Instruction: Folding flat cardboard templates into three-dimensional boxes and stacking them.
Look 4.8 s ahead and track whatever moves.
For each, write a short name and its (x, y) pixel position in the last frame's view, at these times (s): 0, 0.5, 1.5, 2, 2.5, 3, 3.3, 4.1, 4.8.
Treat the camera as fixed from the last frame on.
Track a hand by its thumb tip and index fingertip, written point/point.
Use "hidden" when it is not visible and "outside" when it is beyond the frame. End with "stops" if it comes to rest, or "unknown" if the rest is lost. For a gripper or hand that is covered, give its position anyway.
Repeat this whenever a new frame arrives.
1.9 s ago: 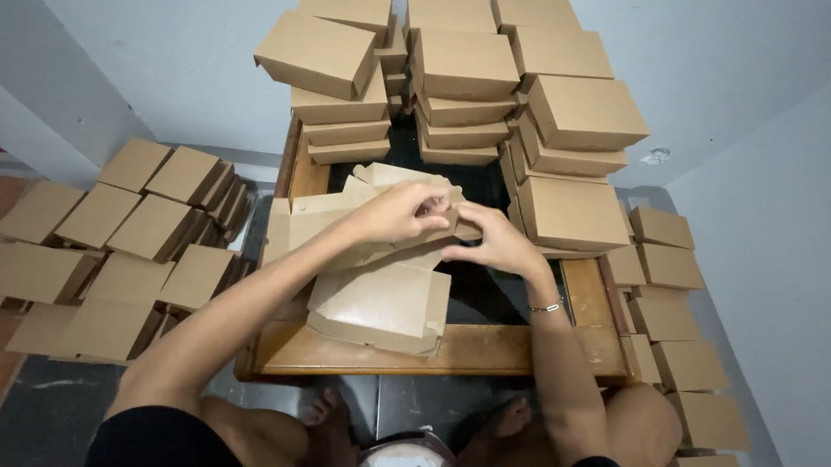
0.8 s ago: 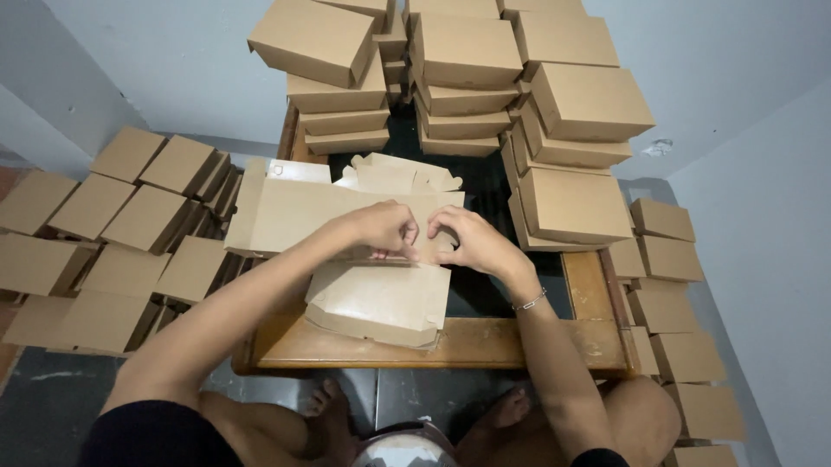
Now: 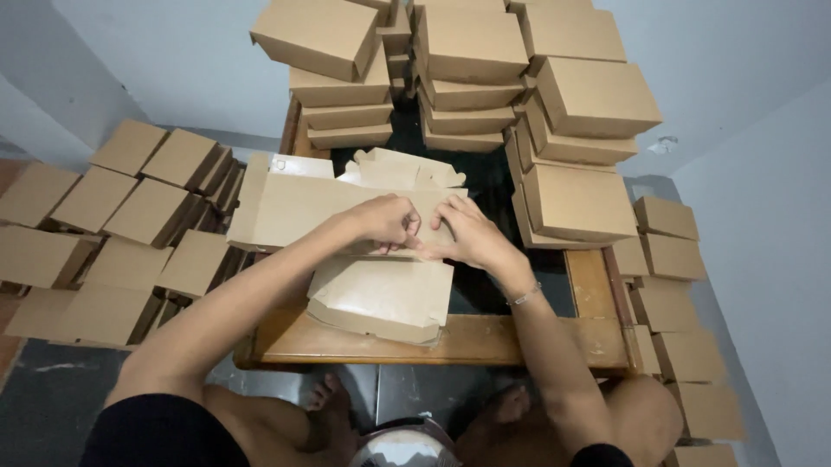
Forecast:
brown cardboard box template: (348, 210) (349, 206) (510, 218) (431, 224) (443, 223) (445, 233) (444, 233) (434, 231) (431, 225)
left hand: (415, 248)/(407, 246) (396, 264)/(390, 254) (451, 295)/(480, 245) (362, 287)/(381, 234) (362, 242)/(358, 246) (357, 251)/(353, 232) (356, 253)/(350, 230) (350, 264)/(356, 260) (374, 251)/(374, 239)
right hand: (425, 261)/(436, 231) (445, 256)/(448, 231) (508, 167)/(501, 158) (414, 191)/(409, 174) (407, 262)/(402, 247) (393, 281)/(378, 267) (382, 281)/(381, 274) (395, 299)/(391, 269) (403, 265)/(416, 250)

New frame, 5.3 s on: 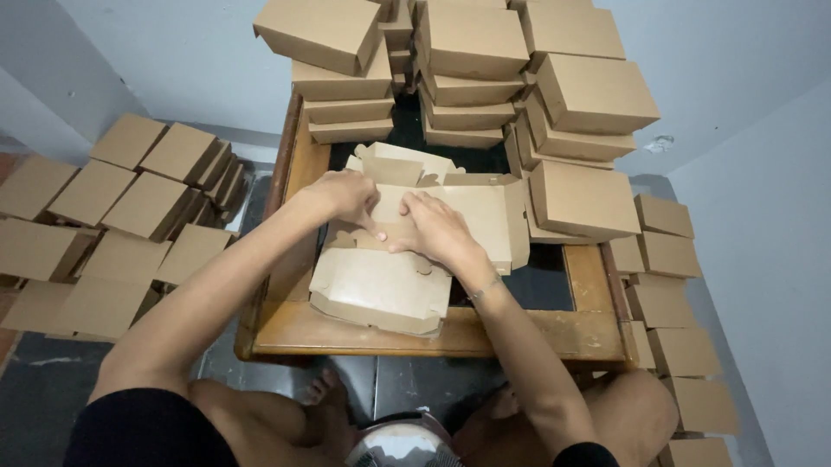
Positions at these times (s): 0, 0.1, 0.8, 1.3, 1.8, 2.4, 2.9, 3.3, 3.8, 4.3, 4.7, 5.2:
brown cardboard box template: (431, 218) (430, 218) (426, 222) (428, 222) (398, 214) (401, 215) (403, 212) (404, 211) (399, 211) (403, 210) (403, 211) (377, 205)
left hand: (373, 234)/(365, 221) (381, 236)/(365, 218) (375, 254)/(364, 223) (408, 258)/(399, 230) (358, 248)/(353, 235) (393, 254)/(387, 245) (402, 247)/(392, 237) (392, 244)/(389, 238) (413, 254)/(397, 232) (392, 243)/(382, 229) (417, 257)/(407, 242) (390, 255)/(383, 241)
right hand: (393, 254)/(401, 216) (372, 252)/(388, 214) (410, 259)/(417, 224) (419, 244)/(419, 227) (393, 293)/(391, 225) (397, 255)/(398, 224) (408, 259)/(413, 222) (399, 254)/(409, 222) (420, 257)/(420, 230) (430, 242)/(426, 229) (430, 237)/(428, 230) (405, 286)/(414, 253)

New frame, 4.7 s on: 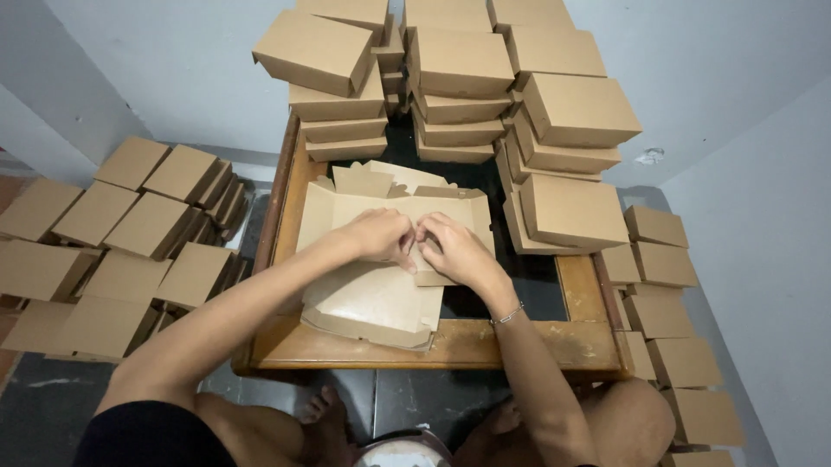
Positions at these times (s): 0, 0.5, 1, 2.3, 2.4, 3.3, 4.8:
brown cardboard box template: (397, 226) (371, 220) (363, 217) (356, 216) (357, 216) (345, 218) (342, 216)
left hand: (412, 271)/(402, 255) (384, 268)/(378, 255) (364, 261)/(365, 252) (383, 265)/(377, 237) (379, 267)/(374, 238) (391, 274)/(392, 261) (387, 282)/(391, 262)
right hand: (423, 251)/(422, 244) (399, 299)/(408, 267) (406, 266)/(410, 260) (401, 273)/(424, 250) (422, 276)/(440, 253) (417, 292)/(417, 272) (427, 271)/(434, 261)

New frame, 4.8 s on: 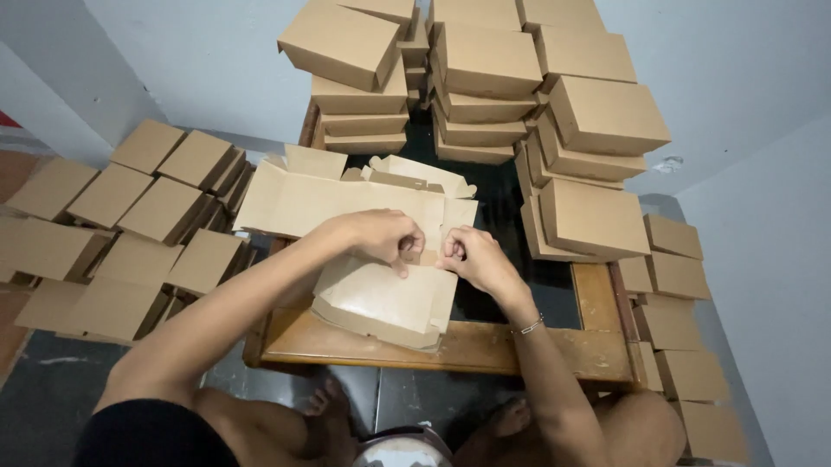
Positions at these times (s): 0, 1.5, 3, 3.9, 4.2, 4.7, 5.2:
brown cardboard box template: (357, 210) (419, 245) (413, 175) (416, 181) (415, 177) (429, 170) (427, 177)
left hand: (400, 279)/(404, 259) (422, 292)/(412, 299) (475, 190)/(472, 172) (464, 189)/(463, 181) (453, 197)/(451, 187) (471, 191)/(462, 177) (473, 189)/(461, 175)
right hand: (440, 270)/(448, 260) (465, 347)/(465, 311) (523, 205)/(506, 181) (478, 187)/(486, 162) (476, 190)/(485, 178) (489, 184)/(503, 181) (492, 182)/(502, 170)

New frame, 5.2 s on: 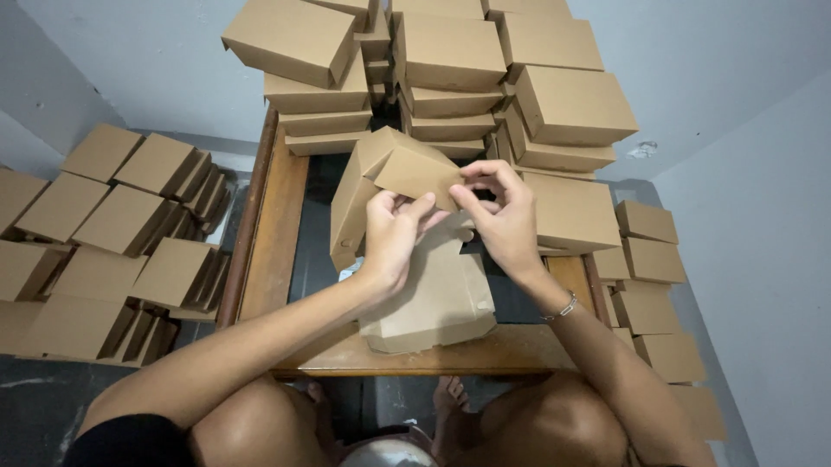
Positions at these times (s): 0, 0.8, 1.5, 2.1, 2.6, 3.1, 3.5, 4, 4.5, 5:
brown cardboard box template: (387, 182) (391, 162) (389, 164) (391, 180) (386, 206) (403, 262) (399, 256) (406, 274) stops
left hand: (435, 193)/(424, 178) (426, 166)/(435, 174) (424, 179)/(435, 187) (425, 179)/(433, 176) (412, 243)/(440, 228) (400, 255)/(416, 252) (403, 195)/(424, 200) (444, 227)/(447, 215) (441, 228)/(441, 217) (441, 228)/(442, 205)
right hand: (454, 185)/(464, 171) (435, 210)/(452, 213) (450, 203)/(463, 218) (442, 223)/(460, 217) (508, 170)/(475, 180) (466, 205)/(452, 181) (457, 220)/(449, 184) (440, 240)/(433, 198) (442, 236)/(438, 197) (445, 237)/(442, 188)

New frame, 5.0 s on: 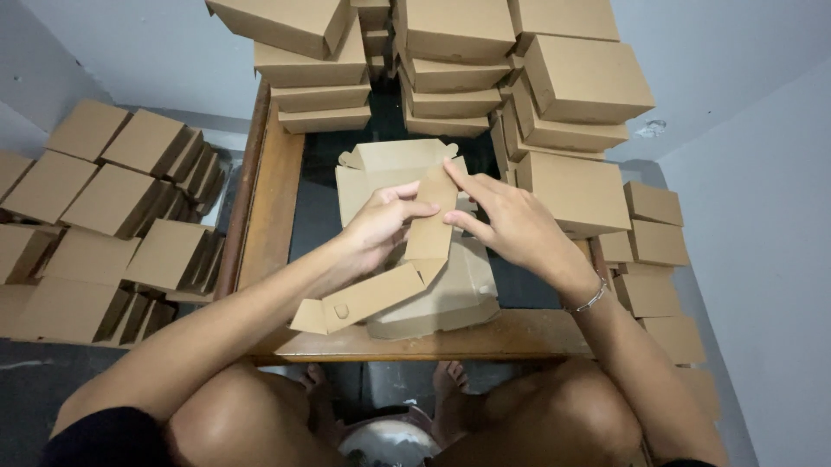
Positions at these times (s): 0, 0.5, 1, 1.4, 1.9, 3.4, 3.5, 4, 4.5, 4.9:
brown cardboard box template: (409, 254) (404, 248) (401, 250) (387, 257) (373, 159) (434, 189) (435, 189) (438, 194) (435, 203) (427, 225)
left hand: (445, 208)/(445, 184) (444, 207)/(438, 194) (441, 188)/(445, 186) (422, 163)/(424, 152) (446, 198)/(461, 184) (450, 180)/(447, 172) (449, 180)/(446, 174) (451, 184)/(447, 173) (461, 184)/(464, 156) (469, 191)/(470, 158)
right hand: (448, 217)/(445, 165) (452, 213)/(448, 161) (443, 213)/(425, 172) (448, 193)/(438, 179) (470, 164)/(460, 189) (460, 164)/(475, 163) (461, 163)/(477, 163) (466, 164)/(481, 163) (482, 149)/(476, 137) (452, 178)/(460, 161)

